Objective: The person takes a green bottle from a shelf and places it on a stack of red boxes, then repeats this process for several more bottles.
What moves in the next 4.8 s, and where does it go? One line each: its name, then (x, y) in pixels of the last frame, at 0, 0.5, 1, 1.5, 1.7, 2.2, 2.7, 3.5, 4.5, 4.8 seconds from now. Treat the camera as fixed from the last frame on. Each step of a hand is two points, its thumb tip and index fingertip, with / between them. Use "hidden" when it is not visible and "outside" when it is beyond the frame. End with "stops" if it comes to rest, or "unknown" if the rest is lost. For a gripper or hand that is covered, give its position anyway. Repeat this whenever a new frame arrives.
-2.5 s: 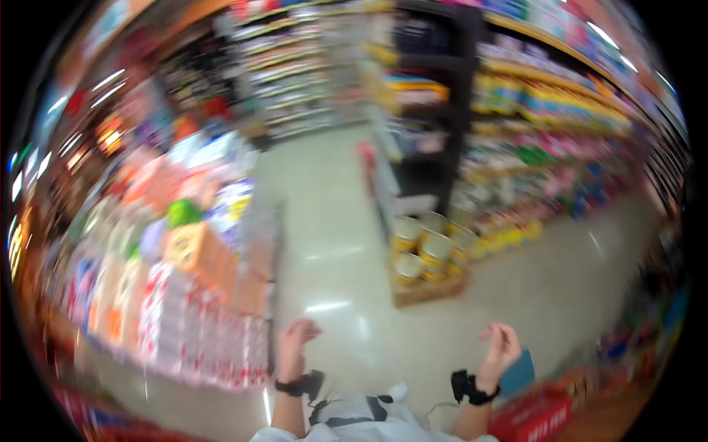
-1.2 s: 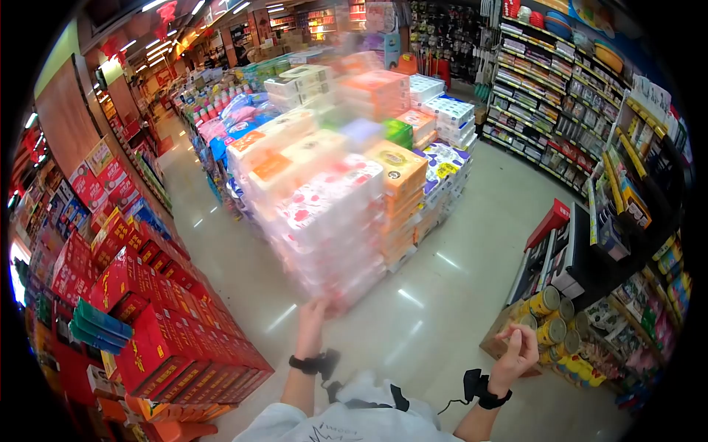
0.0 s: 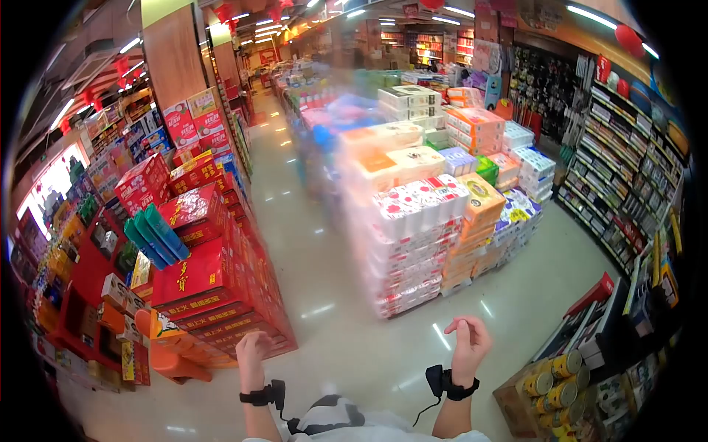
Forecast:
left hand: (254, 334)/(263, 334) (194, 322)/(200, 322) (180, 321)/(185, 321) (166, 282)/(171, 282) (169, 272)/(174, 273) (165, 275)/(171, 277) (161, 274)/(166, 275) (159, 276)/(164, 277) (169, 267)/(175, 267) (192, 260)/(199, 262)
right hand: (459, 323)/(455, 322) (318, 279)/(317, 279) (261, 258)/(262, 260) (245, 214)/(245, 215) (243, 207)/(244, 208) (209, 205)/(209, 204) (196, 206)/(197, 207) unknown

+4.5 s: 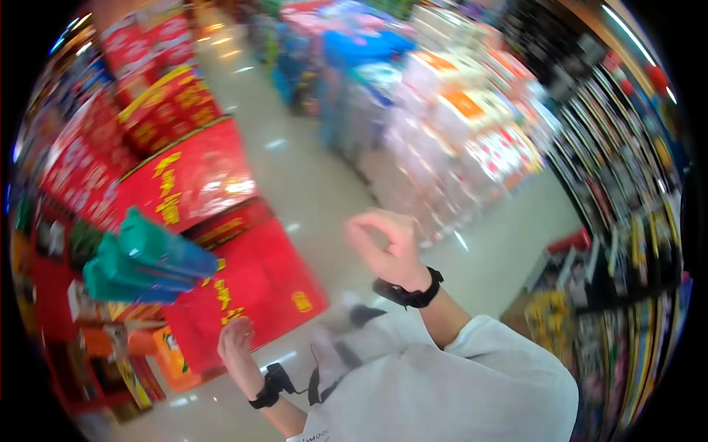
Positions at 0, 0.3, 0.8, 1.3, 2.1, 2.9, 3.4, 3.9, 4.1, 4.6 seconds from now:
left hand: (229, 329)/(237, 320) (288, 305)/(296, 298) (482, 285)/(476, 279) (573, 297)/(568, 302) (605, 316)/(601, 318) (608, 381)/(605, 384) (603, 395)/(601, 395) (607, 414)/(604, 416) (604, 426)/(603, 426) outside
right hand: (354, 229)/(350, 225) (487, 255)/(486, 252) (590, 312)/(589, 312) (599, 363)/(599, 362) (610, 383)/(609, 383) (593, 433)/(593, 433) (597, 438)/(597, 439) outside unknown

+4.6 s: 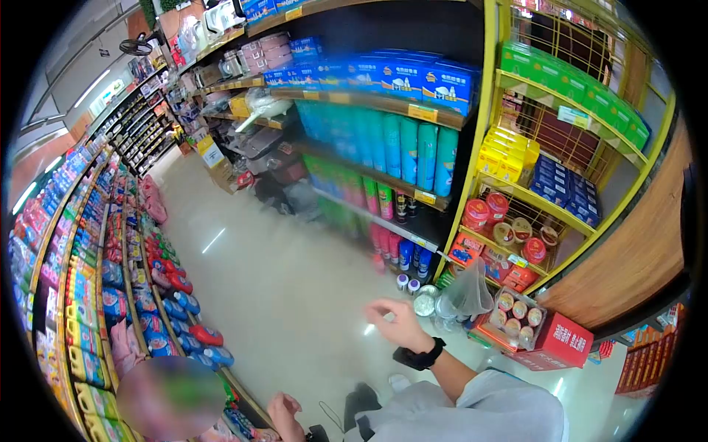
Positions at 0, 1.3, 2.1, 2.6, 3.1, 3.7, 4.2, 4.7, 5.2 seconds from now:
teal-green spray bottle: hidden (320, 108) (313, 113) (308, 118) (289, 115) (272, 151) (243, 256) (350, 338) (470, 407)
left hand: (279, 394)/(291, 401) (272, 178)/(276, 183) (333, 152)/(330, 141) (335, 155)/(340, 147) (310, 149)/(315, 153) (305, 185)/(308, 194) (300, 273)/(301, 284) (377, 333)/(374, 342) (455, 369)/(448, 378)
right hand: (368, 313)/(365, 311) (313, 129)/(315, 116) (319, 112)/(328, 108) (303, 122)/(310, 107) (284, 125)/(292, 104) (269, 164)/(280, 150) (248, 262)/(252, 274) (339, 332)/(360, 361) (448, 413)/outside

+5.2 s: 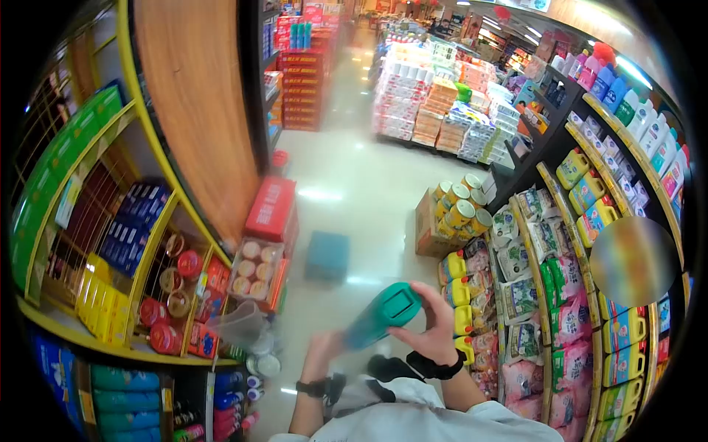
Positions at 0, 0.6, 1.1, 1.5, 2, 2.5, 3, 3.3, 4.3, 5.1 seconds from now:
teal-green spray bottle: (381, 316) (430, 172) (419, 133) (399, 98) (384, 80) (378, 62) (355, 55) (340, 49) (329, 32) (316, 29)
left hand: (334, 332)/(344, 332) (393, 218)/(398, 225) (395, 178)/(397, 184) (380, 130)/(384, 136) (365, 112)/(369, 115) (369, 92)/(369, 94) (345, 80)/(348, 83) (329, 70)/(332, 73) (318, 47)/(321, 50) (307, 42)/(310, 43)
right hand: (391, 328)/(412, 285) (437, 176)/(442, 145) (425, 130)/(427, 110) (404, 94)/(407, 82) (387, 78)/(389, 66) (382, 60)/(382, 51) (357, 51)/(358, 42) (344, 47)/(346, 39) (330, 28)/(332, 23) (315, 26)/(318, 21)

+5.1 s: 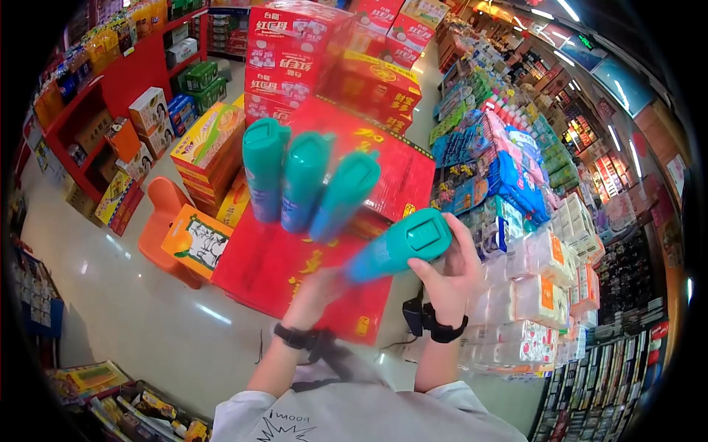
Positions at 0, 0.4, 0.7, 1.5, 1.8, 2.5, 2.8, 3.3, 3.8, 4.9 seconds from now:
teal-green spray bottle: (396, 248) (384, 212) (383, 206) (383, 209) (378, 213) (378, 211) (378, 211) hidden hidden hidden
left hand: (325, 271)/(341, 270) (337, 256)/(343, 246) (334, 255)/(340, 245) (336, 251)/(343, 249) (334, 252)/(340, 250) (338, 266)/(343, 270) (395, 307)/(396, 315) (477, 381)/(475, 382) (494, 437)/(489, 436) outside
right hand: (407, 264)/(442, 218) (390, 223)/(420, 178) (389, 217)/(417, 173) (402, 216)/(420, 174) (401, 225)/(410, 180) (453, 274)/(456, 275) (512, 358)/(507, 370) outside outside unknown

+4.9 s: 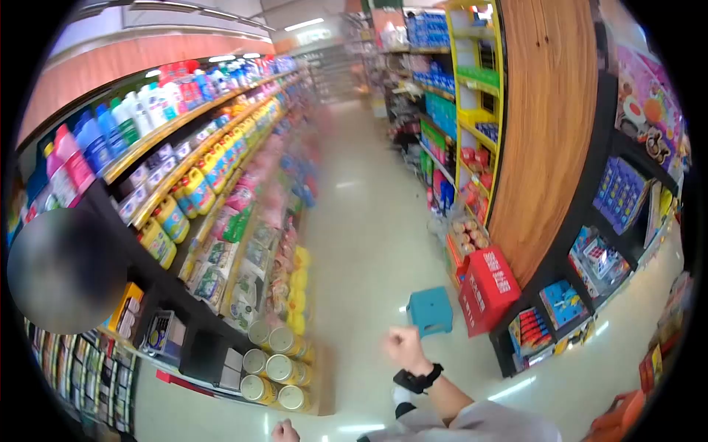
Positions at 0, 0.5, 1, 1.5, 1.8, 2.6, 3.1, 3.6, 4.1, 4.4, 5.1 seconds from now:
left hand: (288, 428)/(287, 425) (304, 322)/(301, 330) (282, 243)/(278, 249) (289, 227)/(284, 232) (299, 199)/(300, 204) (340, 170)/(337, 172) (336, 144)/(332, 145) (349, 136)/(349, 139) (388, 123)/(386, 124) (404, 120)/(403, 122) (431, 118)/(434, 118)
right hand: (381, 337)/(397, 346) (392, 256)/(401, 266) (344, 194)/(349, 202) (339, 181)/(343, 188) (354, 169)/(356, 174) (364, 150)/(367, 154) (367, 123)/(369, 124) (390, 117)/(391, 116) (410, 106)/(414, 103) (416, 98)/(422, 93) (428, 96)/(432, 93)

